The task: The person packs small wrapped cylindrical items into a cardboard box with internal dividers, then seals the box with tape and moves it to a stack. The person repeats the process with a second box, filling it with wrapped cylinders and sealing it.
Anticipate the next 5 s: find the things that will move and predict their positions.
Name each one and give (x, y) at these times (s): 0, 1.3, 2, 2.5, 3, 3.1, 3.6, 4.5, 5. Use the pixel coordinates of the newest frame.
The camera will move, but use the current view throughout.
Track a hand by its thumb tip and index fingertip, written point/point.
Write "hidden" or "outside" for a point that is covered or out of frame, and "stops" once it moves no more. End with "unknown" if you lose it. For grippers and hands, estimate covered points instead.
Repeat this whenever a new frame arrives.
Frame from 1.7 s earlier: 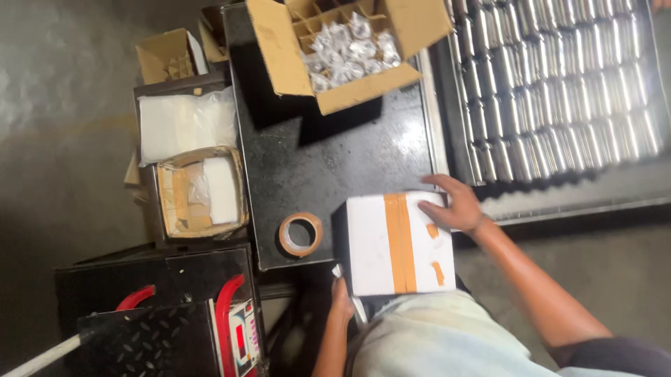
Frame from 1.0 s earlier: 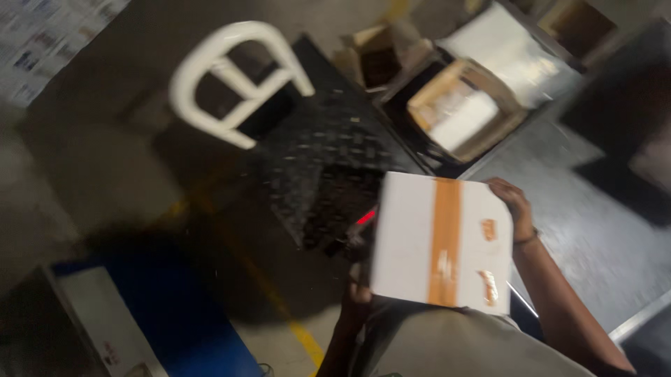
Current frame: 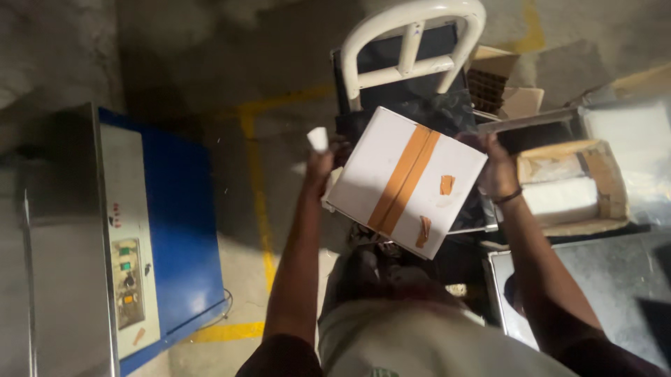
white taped box: (407, 182) outside outside outside outside outside hidden hidden hidden
bundle of white plastic sleeves: (319, 142) outside outside outside outside outside (292, 334) (383, 314) (365, 294)
left hand: (337, 138)/(344, 136) outside outside outside outside outside (314, 346)/(311, 341) (400, 320)/(394, 316) (394, 294)/(388, 290)
right hand: (487, 138)/(468, 138) outside outside outside outside outside outside outside outside

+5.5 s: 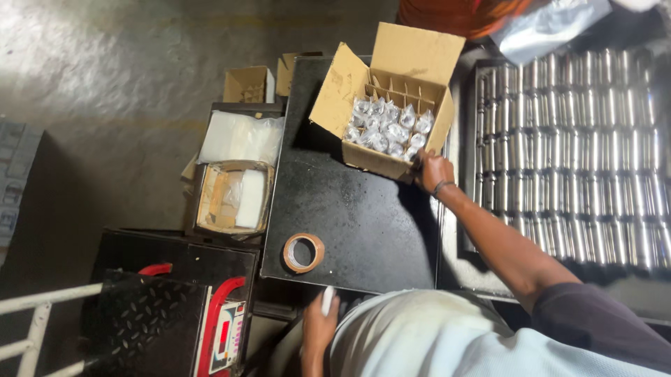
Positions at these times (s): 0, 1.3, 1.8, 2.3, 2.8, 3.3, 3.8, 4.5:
open cardboard box with dividers: (390, 120) (422, 243) stops
bundle of white plastic sleeves: (327, 303) (369, 238) (352, 215) (377, 272) (388, 257) (398, 256) (429, 270) (365, 286)
small steel cylinder: hidden hidden hidden hidden hidden (511, 227) (450, 272) (385, 208)
left hand: (337, 296)/(331, 290) (390, 229)/(387, 224) (373, 210)/(373, 199) (379, 247)/(387, 242) (413, 244)/(411, 239) (415, 255)/(403, 253) (437, 259)/(440, 258) (368, 262)/(373, 258)
right hand: (409, 171)/(420, 156) (458, 232)/(465, 227) (455, 219)/(453, 207) (449, 217)/(451, 209) (436, 255)/(446, 249) (501, 237)/(522, 240) (446, 267)/(446, 248) (381, 216)/(382, 194)

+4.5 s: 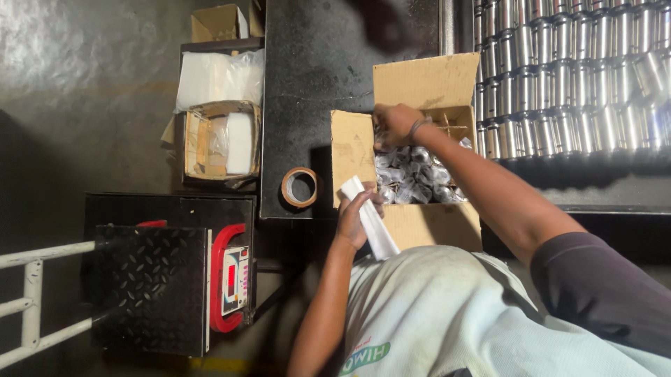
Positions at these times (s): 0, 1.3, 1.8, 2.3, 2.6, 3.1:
bundle of white plastic sleeves: (368, 216) (395, 173) (386, 199) (371, 213) (370, 203) (420, 170)
small steel cylinder: hidden (519, 138) (430, 207) (403, 135) stops
left hand: (370, 191)/(374, 187) (413, 170)/(401, 180) (395, 175)/(399, 179) (376, 184)/(378, 182) (379, 182)/(383, 175) (433, 172)/(429, 172)
right hand: (378, 147)/(377, 125) (508, 150)/(514, 167) (423, 189)/(413, 183) (401, 147)/(401, 128) (386, 155)/(399, 140) (446, 187)/(446, 160)

